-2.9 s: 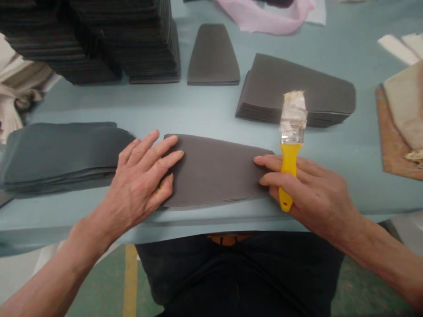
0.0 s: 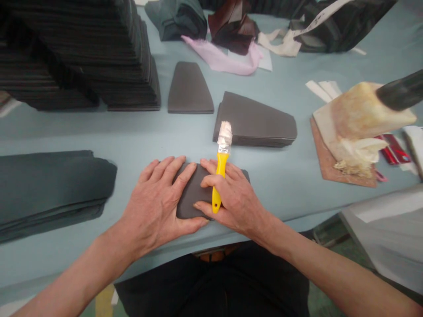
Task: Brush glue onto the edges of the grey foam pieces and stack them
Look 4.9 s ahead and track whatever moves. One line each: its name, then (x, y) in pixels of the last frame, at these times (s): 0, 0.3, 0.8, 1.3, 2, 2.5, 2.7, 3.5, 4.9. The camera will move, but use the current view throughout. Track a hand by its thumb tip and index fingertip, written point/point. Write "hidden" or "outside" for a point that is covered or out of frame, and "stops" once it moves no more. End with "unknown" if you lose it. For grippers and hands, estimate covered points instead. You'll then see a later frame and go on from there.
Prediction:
yellow-handled glue brush: (221, 166) (216, 165) (218, 167) (220, 169) (219, 165) (94, 178) (46, 189) hidden (274, 169)
dark blue-grey fabric piece: (50, 185) (50, 185) (50, 185) (50, 185) (46, 179) (72, 196) (74, 198) (146, 196) (204, 191)
left hand: (202, 214)/(195, 167) (201, 217)/(195, 167) (201, 222)/(192, 166) (198, 219)/(176, 161) (33, 189)/(54, 193) (14, 248)/(52, 226) (38, 250)/(68, 227) (65, 212)/(75, 204) (156, 198)/(149, 205)
right hand: (195, 201)/(202, 189) (191, 215)/(198, 189) (188, 217)/(199, 186) (194, 208)/(203, 190) (196, 207)/(203, 189) (27, 276)/(67, 225) (20, 234)/(33, 228) (159, 216)/(171, 232) (246, 188)/(257, 186)

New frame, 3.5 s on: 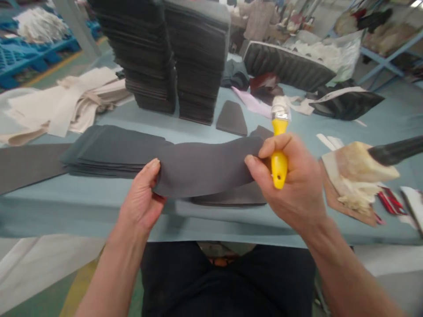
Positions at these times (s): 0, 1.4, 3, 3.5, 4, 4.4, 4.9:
yellow-handled glue brush: (280, 141) (291, 176) (293, 178) (295, 179) (294, 179) (293, 178) (299, 185)
dark blue-grey fabric piece: (208, 167) (236, 182) (227, 180) (230, 182) (229, 182) (232, 182) (235, 183)
left hand: (164, 161)/(161, 161) (206, 174)/(200, 178) unknown
right hand: (247, 159)/(259, 160) (268, 188)/(276, 189) (273, 186)/(280, 188) (272, 187)/(281, 188) (270, 189)/(277, 188) (270, 188)/(278, 190) (274, 192)/(279, 194)

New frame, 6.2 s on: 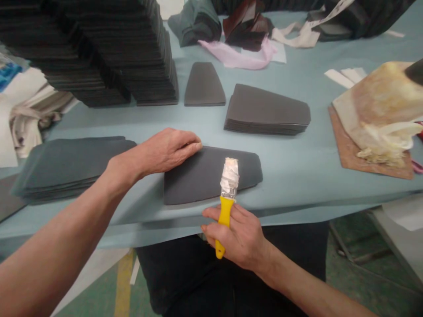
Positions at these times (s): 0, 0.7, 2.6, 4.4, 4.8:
yellow-handled glue brush: (226, 207) (213, 197) (228, 196) (403, 133) (368, 85)
left hand: (202, 147)/(200, 153) (202, 148)/(199, 155) (234, 150)/(226, 153) (237, 110)/(225, 118) (259, 110)/(255, 111)
right hand: (206, 226)/(207, 233) (198, 217)/(194, 223) (218, 211)/(212, 214) (365, 167)/(347, 162) outside/(354, 78)

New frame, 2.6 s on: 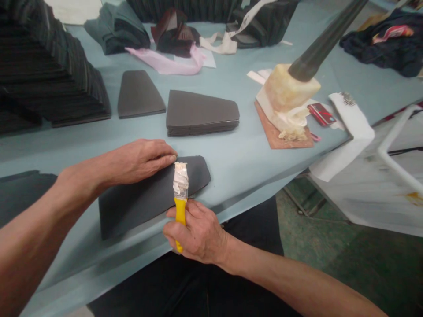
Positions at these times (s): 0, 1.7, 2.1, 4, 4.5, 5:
yellow-handled glue brush: (180, 206) (270, 125) (255, 88) (338, 93) (358, 96) (371, 94)
left hand: (176, 159)/(175, 162) (166, 121)/(162, 129) (188, 117)/(190, 118) unknown
right hand: (170, 225)/(166, 230) (252, 156)/(244, 154) (298, 51)/(249, 83) (338, 78)/(330, 103) (370, 69)/(340, 99) (371, 69)/(348, 102)

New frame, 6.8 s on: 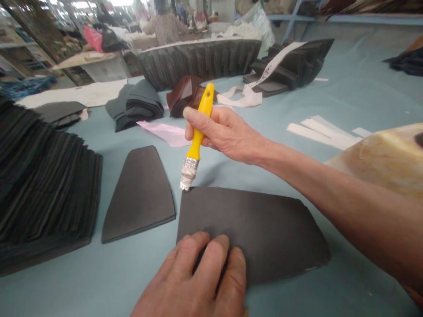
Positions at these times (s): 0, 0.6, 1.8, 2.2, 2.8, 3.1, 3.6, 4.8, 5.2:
yellow-handled glue brush: (197, 139) (200, 140) (299, 142) (341, 146) hidden hidden hidden hidden hidden
left hand: (207, 287)/(237, 248) (220, 299)/(239, 258) unknown
right hand: (164, 96)/(189, 142) (166, 112)/(193, 148) (276, 126)/(273, 155) (317, 133)/(310, 162) unknown

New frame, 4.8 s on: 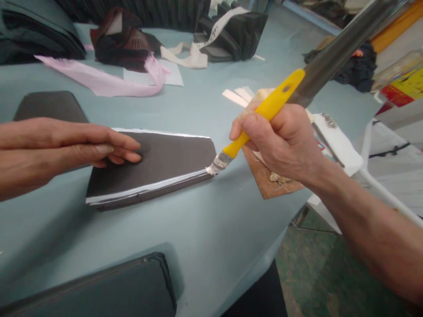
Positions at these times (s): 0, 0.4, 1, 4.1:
yellow-handled glue brush: (252, 127) (281, 119) (279, 148) hidden
grey tapered foam piece: (152, 164) (152, 164) (161, 164) hidden
right hand: (234, 115)/(229, 147) (258, 110)/(247, 137) (277, 127)/(245, 146) unknown

